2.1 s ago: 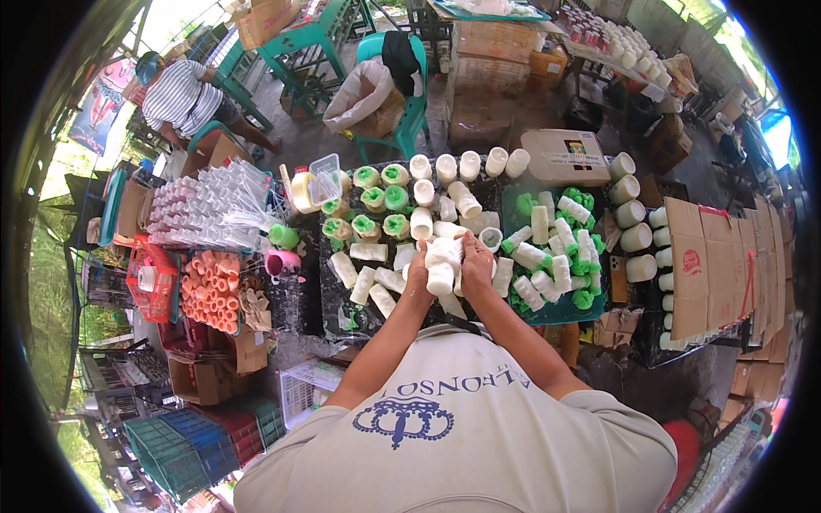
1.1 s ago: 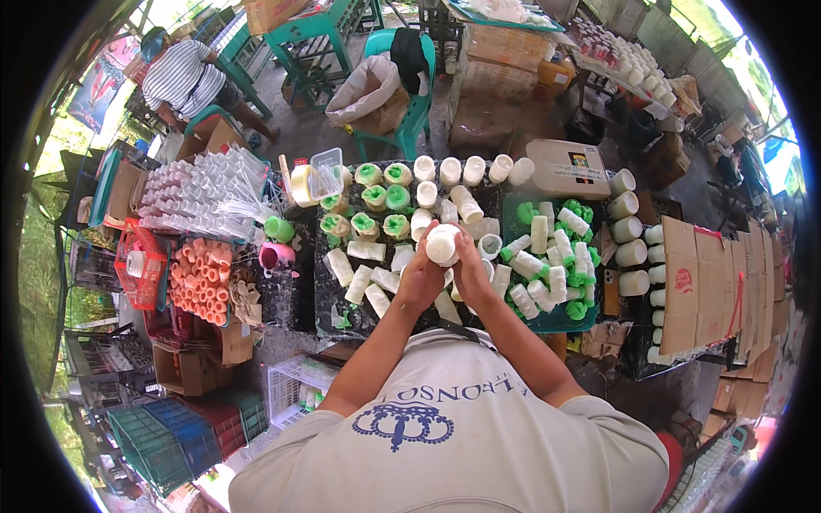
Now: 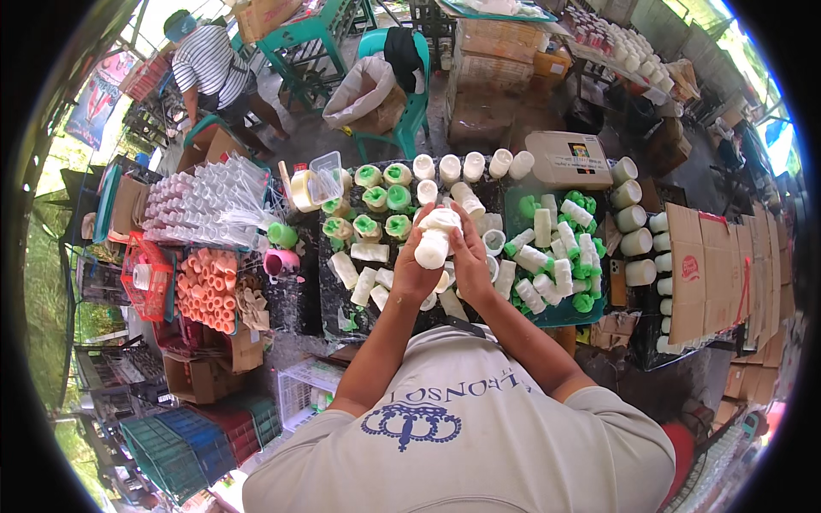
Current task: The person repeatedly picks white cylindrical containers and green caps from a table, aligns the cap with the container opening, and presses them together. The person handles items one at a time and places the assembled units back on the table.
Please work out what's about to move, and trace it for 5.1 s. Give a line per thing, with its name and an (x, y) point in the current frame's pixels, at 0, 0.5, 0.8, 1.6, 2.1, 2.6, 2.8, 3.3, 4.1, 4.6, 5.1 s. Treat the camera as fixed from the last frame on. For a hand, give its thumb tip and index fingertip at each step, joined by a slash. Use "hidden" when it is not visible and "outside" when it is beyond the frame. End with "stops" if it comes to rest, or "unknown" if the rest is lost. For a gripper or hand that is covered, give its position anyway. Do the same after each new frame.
white flexible cylindrical mold: (440, 222) (446, 236) (446, 243) (448, 251) (446, 250) (439, 238) (425, 240) (416, 254) (423, 255) (453, 257) (508, 260)
white cylindrical candle: (432, 249) (439, 269) (445, 278) (439, 287) (444, 288) (445, 256) (440, 257) (464, 255) (469, 255) (547, 247) (544, 245)
left hand: (414, 227)/(434, 206) (418, 226)/(441, 222) (429, 234)/(449, 235) (437, 244)/(452, 245) (422, 233)/(440, 238) (434, 236)/(430, 224) (409, 231)/(420, 227) (404, 248)/(415, 241) (408, 247)/(426, 240) (436, 248)/(447, 245) (498, 250)/(496, 241)
right hand: (456, 228)/(453, 205) (469, 229)/(457, 225) (472, 230)/(454, 233) (466, 218)/(454, 230) (464, 221)/(452, 239) (439, 274)/(446, 247) (437, 277)/(445, 242) (447, 264)/(461, 237) (481, 228)/(443, 241) (536, 256)/(549, 237) (512, 259)/(497, 265)

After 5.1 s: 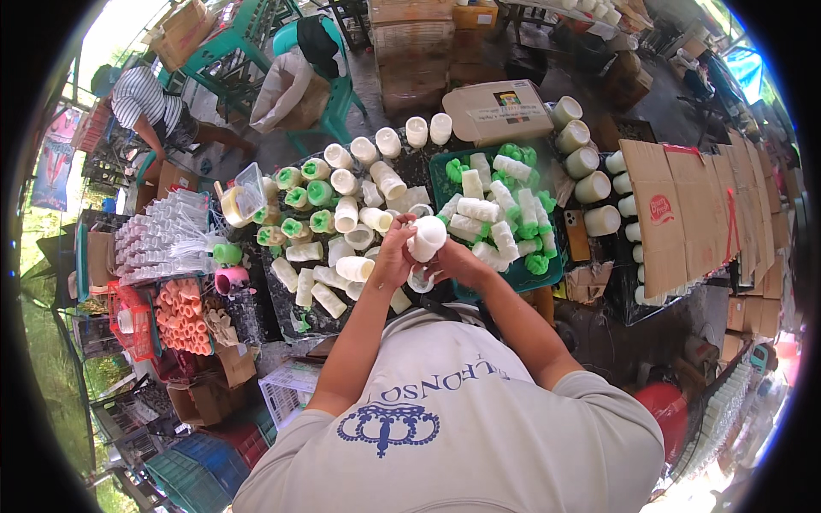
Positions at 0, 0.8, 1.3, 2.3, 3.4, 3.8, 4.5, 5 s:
white flexible cylindrical mold: (427, 237) (401, 247) (388, 258) (409, 245) (440, 188) stops
white flexible cylindrical mold: (344, 182) (344, 182) (344, 182) (344, 182) (344, 182) (344, 182) (337, 183) (392, 210)
left hand: (413, 229)/(413, 218) (393, 255)/(388, 240) (394, 267)/(387, 257) (405, 250)/(399, 252) (388, 263)/(381, 252) (348, 193)/(331, 175) (345, 188)/(328, 174) (399, 225)/(382, 198)
right hand: (437, 233)/(424, 242) (416, 249)/(420, 243) (402, 263)/(402, 251) (415, 249)/(422, 249) (452, 197)/(445, 181) (444, 243)/(447, 224) (462, 261)/(467, 251) (402, 209)/(393, 204)

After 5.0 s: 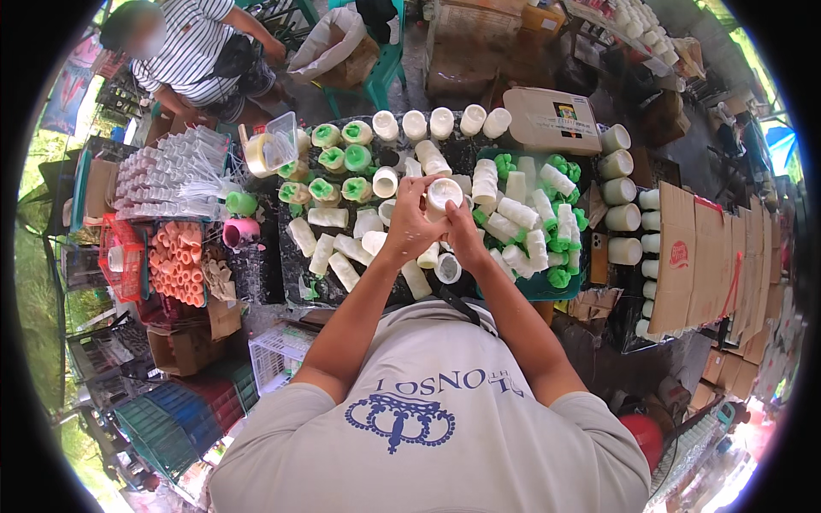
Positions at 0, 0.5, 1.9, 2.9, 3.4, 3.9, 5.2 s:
white flexible cylindrical mold: (444, 198) (451, 210) (476, 244) (467, 243) (474, 239) (470, 238) (471, 229)
left hand: (451, 215)/(437, 182) (421, 212)/(438, 204) (463, 221)/(483, 225) (453, 217)/(472, 223) (467, 232)/(471, 218) (453, 224)/(470, 221) (447, 205)/(473, 211)
right hand: (455, 199)/(441, 190) (478, 195)/(438, 200) (490, 233)/(476, 230) (489, 227)/(472, 228) (493, 235)/(474, 229) (481, 235)/(477, 223) (499, 234)/(496, 215)

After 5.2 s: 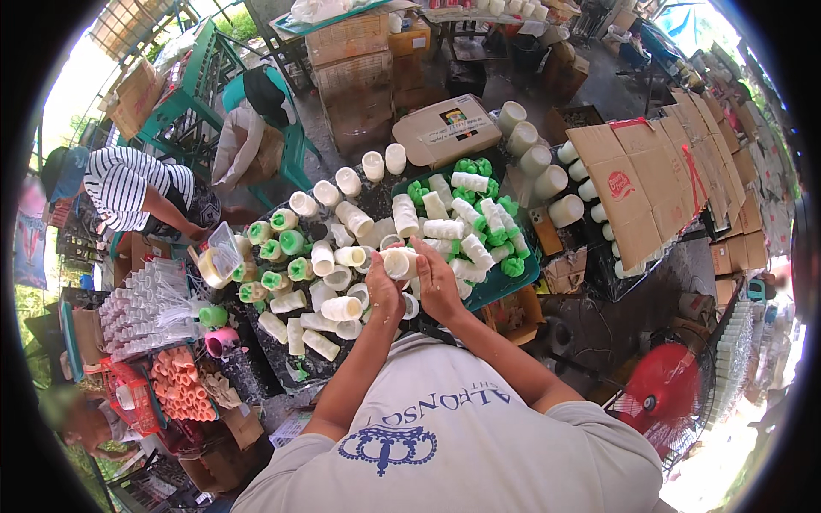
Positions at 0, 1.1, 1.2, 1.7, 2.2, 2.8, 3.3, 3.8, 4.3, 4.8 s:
white flexible cylindrical mold: (398, 263) (426, 273) (424, 274) (417, 282) (417, 281) (407, 259) (413, 255) (415, 255) (414, 261) (401, 252)
white cylindrical candle: hidden (411, 274) (410, 279) (414, 307) (418, 308) (401, 269) (408, 269) (417, 273) (414, 280) (400, 271)
left hand: (371, 251)/(397, 246) (391, 267)/(410, 263) (391, 266)/(409, 263) (392, 269)/(416, 267) (392, 267)/(407, 268) (380, 260)/(396, 248) (392, 256)/(404, 242) (393, 255)/(406, 242) (392, 264)/(409, 242) (381, 259)/(392, 237)
right hand: (421, 256)/(415, 241) (445, 262)/(433, 267) (445, 261)/(432, 265) (443, 260)/(426, 267) (435, 263)/(419, 268) (425, 254)/(414, 250) (430, 249)/(420, 242) (431, 249)/(419, 245) (427, 239)/(410, 250) (418, 252)/(409, 238)

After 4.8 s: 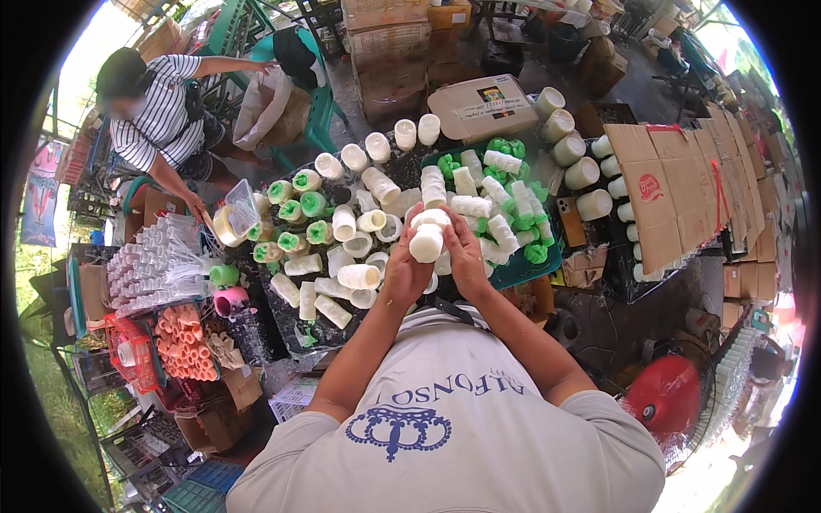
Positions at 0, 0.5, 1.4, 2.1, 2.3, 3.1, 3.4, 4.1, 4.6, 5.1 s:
white flexible cylindrical mold: (430, 224) (434, 225) (438, 230) (479, 245) (472, 244) (444, 246) (438, 244) (431, 251) (412, 241) (419, 248)
white cylindrical candle: (426, 244) (437, 238) (427, 242) (474, 262) (465, 261) (431, 264) (433, 273) (467, 276) (511, 207) (509, 217)
left hand: (408, 229)/(421, 208) (405, 223)/(422, 210) (416, 224)/(429, 221) (455, 241)/(472, 241) (452, 240)/(466, 238) (424, 241)/(439, 237) (413, 233)/(433, 234) (404, 236)/(419, 239) (388, 227)/(408, 228) (412, 245)/(420, 233)
right hand: (448, 226)/(439, 211) (455, 222)/(440, 212) (465, 223)/(454, 227) (506, 227)/(490, 236) (497, 219)/(482, 235) (457, 213)/(450, 236) (448, 216)/(441, 238) (453, 272)/(451, 271) (503, 221)/(515, 198) (453, 229)/(441, 241)

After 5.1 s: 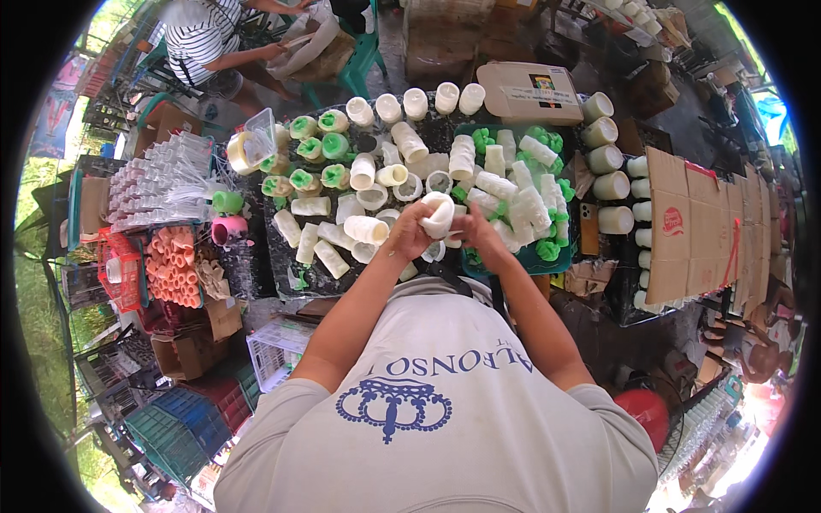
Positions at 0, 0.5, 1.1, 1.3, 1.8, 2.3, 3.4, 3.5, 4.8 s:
white flexible cylindrical mold: (436, 214) (430, 227) (427, 223) (428, 222) (424, 224) (419, 227) (438, 219) (439, 217) (442, 141)
white flexible cylindrical mold: (472, 99) (472, 99) (472, 99) (472, 99) (472, 99) (472, 99) (472, 99) (472, 99) (478, 114)
left hand: (430, 210)/(441, 199) (429, 224)/(423, 215) (422, 226)/(410, 214) (431, 230)/(420, 215) (419, 226)/(414, 217) (419, 232)/(405, 220) (434, 211)/(431, 209) (436, 209)/(432, 207) (392, 213)/(394, 210)
right hand: (475, 204)/(459, 213) (428, 238)/(425, 228) (438, 226)/(444, 220) (442, 224)/(447, 215) (429, 233)/(434, 215) (420, 241)/(428, 237) (437, 231)/(442, 204) (439, 227)/(443, 201) (486, 131)/(483, 108)

